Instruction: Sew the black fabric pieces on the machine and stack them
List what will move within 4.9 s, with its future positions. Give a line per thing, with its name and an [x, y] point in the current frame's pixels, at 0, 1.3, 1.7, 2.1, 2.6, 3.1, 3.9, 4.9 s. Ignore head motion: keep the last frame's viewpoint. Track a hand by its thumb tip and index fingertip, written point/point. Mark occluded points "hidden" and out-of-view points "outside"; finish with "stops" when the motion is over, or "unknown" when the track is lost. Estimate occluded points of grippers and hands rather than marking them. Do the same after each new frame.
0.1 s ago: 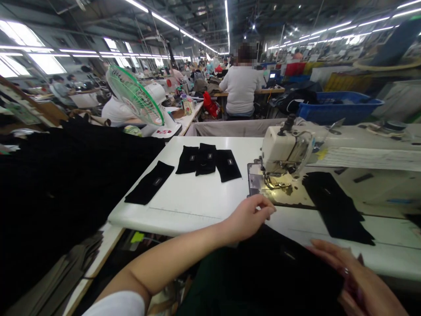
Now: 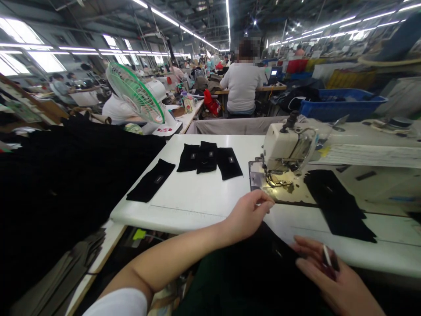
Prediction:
black fabric piece with label: [273, 263] [265, 209] [262, 210] [264, 207] [262, 205] [261, 203] [264, 193] [260, 172]
left hand: [272, 203]/[272, 205] [260, 177]/[259, 182] [266, 180]/[264, 182] [263, 180]/[264, 179] [263, 179]/[265, 178] [262, 178]/[264, 176] [270, 238]/[276, 230] [268, 202]/[270, 198]
right hand: [302, 253]/[293, 244] [298, 232]/[296, 233] [283, 241]/[275, 232] [289, 237]/[278, 229] [284, 235]/[275, 228] [283, 231]/[273, 228] [291, 242]/[273, 225] [278, 200]/[267, 194]

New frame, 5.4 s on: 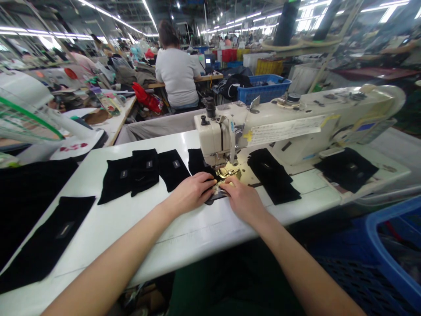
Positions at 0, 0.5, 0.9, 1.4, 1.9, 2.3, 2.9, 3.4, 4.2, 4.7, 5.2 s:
black fabric piece with label: [198, 164] [195, 159] [194, 156] [180, 157] [177, 162] stops
black fabric piece with label: hidden [272, 175] [271, 173] [287, 166] [224, 218] [217, 222] [212, 236] [231, 247] [213, 228] [220, 243] [218, 231]
left hand: [215, 190]/[218, 186] [213, 182]/[215, 179] [211, 181]/[214, 176] [186, 179]/[192, 172] [228, 207]/[227, 204] [211, 200]/[212, 187] [206, 191]/[204, 194] [234, 269]/[246, 230] [213, 187]/[210, 188] [215, 200]/[214, 198] [213, 187]/[215, 188]
right hand: [227, 190]/[220, 187] [240, 196]/[228, 190] [276, 180]/[276, 178] [301, 175]/[299, 179] [230, 252]/[230, 239] [235, 238]/[235, 237] [236, 255]/[237, 255] [254, 235]/[247, 228] [233, 245]/[232, 249] unknown

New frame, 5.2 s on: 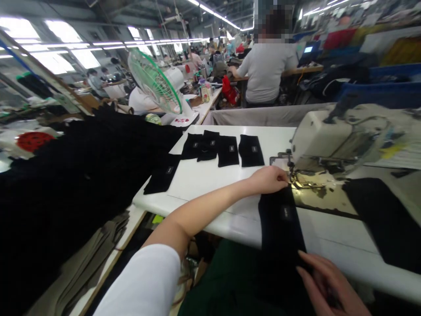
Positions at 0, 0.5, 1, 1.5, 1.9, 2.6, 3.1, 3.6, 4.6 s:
black fabric piece with label: [282, 228] [284, 214] [287, 208] [287, 207] [288, 208] [291, 200] [293, 191] [291, 178] [284, 154]
left hand: [284, 185]/[286, 187] [288, 182]/[287, 184] [288, 179]/[288, 179] [289, 179]/[291, 180] [289, 179]/[292, 179] [294, 208]/[297, 208] [295, 239]/[302, 235] [294, 221]/[300, 215] [290, 185]/[292, 181]
right hand: [302, 273]/[297, 258] [315, 258]/[301, 244] [320, 251]/[302, 237] [322, 257]/[301, 238] [319, 251]/[300, 237] [320, 258]/[299, 234] [316, 246]/[297, 229] [304, 218]/[294, 210] [305, 197]/[293, 190]

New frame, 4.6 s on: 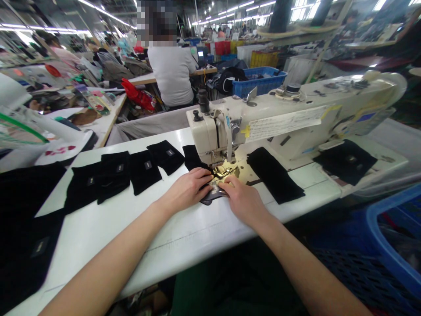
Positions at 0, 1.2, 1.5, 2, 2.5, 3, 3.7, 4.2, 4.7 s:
black fabric piece with label: [195, 161] [180, 149] [178, 158] stops
black fabric piece with label: [275, 175] [274, 214] [248, 237] [215, 216] [215, 222] [214, 212] [212, 212] [213, 208] [209, 195]
left hand: [212, 186]/[215, 180] [184, 168]/[185, 166] [230, 239]/[235, 221] [207, 178]/[205, 178] [214, 182]/[212, 186] [213, 180]/[213, 179] [212, 179]/[212, 178] [209, 187]/[214, 181] [225, 244]/[229, 228]
right hand: [227, 190]/[219, 187] [281, 199]/[281, 207] [247, 225]/[248, 235] [241, 229]/[237, 217] [236, 245]/[231, 239] [245, 237]/[231, 234] [237, 235]/[230, 234] [245, 235]/[229, 231] [244, 235]/[228, 226]

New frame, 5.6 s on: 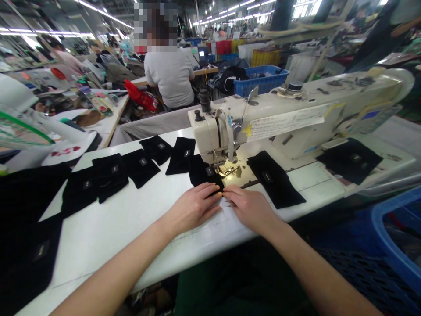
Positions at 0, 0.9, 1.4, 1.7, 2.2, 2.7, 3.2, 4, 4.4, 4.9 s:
black fabric piece with label: [205, 174] [196, 159] [195, 158] [194, 157] [186, 172] [130, 211] [121, 221] stops
black fabric piece with label: [275, 179] [275, 179] [275, 179] [268, 174] [266, 173] [267, 174] [274, 177] [239, 227] [223, 236] [219, 230]
left hand: [221, 207]/[225, 197] [214, 182]/[216, 176] [213, 182]/[216, 177] [210, 176]/[215, 174] [186, 195]/[189, 192] [145, 239]/[145, 231] [266, 202]/[266, 189] [225, 216]/[225, 203] [225, 198]/[223, 198] [215, 180]/[213, 183]
right hand: [230, 200]/[221, 197] [230, 193]/[219, 187] [255, 190]/[245, 184] [267, 193]/[275, 183] [276, 189]/[273, 185] [273, 191]/[270, 186] [294, 185]/[288, 180] [249, 230]/[246, 228] [237, 247]/[239, 251] [242, 248]/[240, 226]

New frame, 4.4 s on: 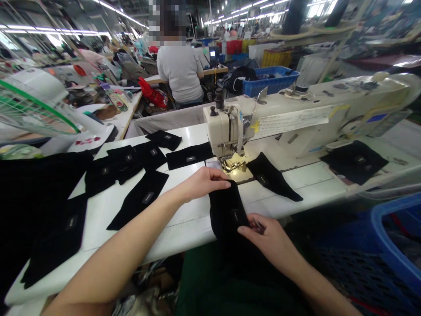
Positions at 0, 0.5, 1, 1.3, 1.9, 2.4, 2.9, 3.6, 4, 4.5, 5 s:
black fabric piece with label: [229, 215] [224, 212] [222, 205] [221, 201] [221, 199] [221, 198] [220, 183] [218, 176] [215, 167] [211, 160] [207, 152]
left hand: [231, 185]/[229, 187] [222, 171]/[220, 174] [222, 172]/[220, 174] [221, 172]/[222, 172] [221, 171]/[224, 169] [220, 169]/[223, 168] [234, 213]/[237, 210] [230, 214]/[236, 205] [228, 201]/[232, 194] [223, 188]/[228, 182] [221, 177]/[224, 174]
right hand: [240, 228]/[241, 233] [244, 231]/[243, 214] [246, 226]/[234, 220] [248, 223]/[237, 217] [247, 220]/[236, 217] [247, 218]/[237, 217] [254, 224]/[237, 214] [242, 205]/[232, 202] [239, 192]/[229, 190] [234, 181]/[227, 179] [235, 182]/[227, 180]

